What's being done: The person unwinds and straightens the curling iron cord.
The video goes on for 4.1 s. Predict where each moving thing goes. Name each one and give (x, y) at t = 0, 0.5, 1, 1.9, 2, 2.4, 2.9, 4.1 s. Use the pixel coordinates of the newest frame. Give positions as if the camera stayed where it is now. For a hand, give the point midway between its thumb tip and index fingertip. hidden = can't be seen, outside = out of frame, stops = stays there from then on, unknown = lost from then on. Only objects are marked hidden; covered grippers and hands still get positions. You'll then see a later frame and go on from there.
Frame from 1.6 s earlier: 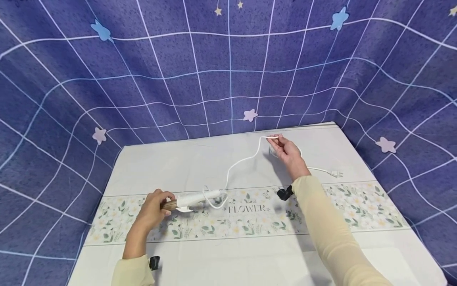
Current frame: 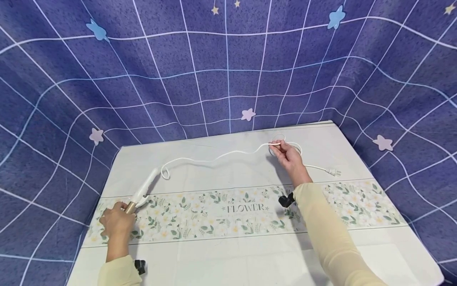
white curling iron with cord: (139, 197) (133, 196) (126, 197) (117, 200) (116, 200) (111, 202) (110, 203) (114, 206)
left hand: (123, 212) (118, 212) (111, 213) (102, 218) (101, 219) (97, 221) (95, 224) (101, 224)
right hand: (275, 141) (273, 145) (269, 148) (272, 144) (272, 145) (271, 146) (266, 146) (257, 152)

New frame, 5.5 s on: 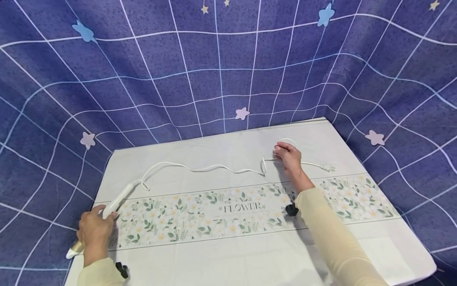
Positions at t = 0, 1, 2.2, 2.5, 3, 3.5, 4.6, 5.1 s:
white curling iron with cord: (107, 212) (108, 212) (105, 210) (105, 210) (101, 208) (99, 208) stops
left hand: (103, 210) (104, 210) (100, 210) (99, 209) (94, 209) stops
right hand: (273, 145) (306, 161) (316, 163) (321, 160) (343, 160) (358, 165) (331, 149) (285, 151)

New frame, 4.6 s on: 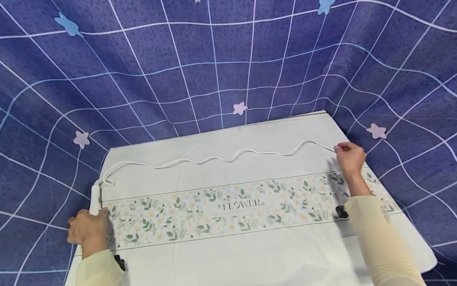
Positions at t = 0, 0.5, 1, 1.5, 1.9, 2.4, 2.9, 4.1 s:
right hand: (332, 145) (284, 147) (259, 150) (241, 152) (233, 150) (254, 139) (259, 141) (263, 144)

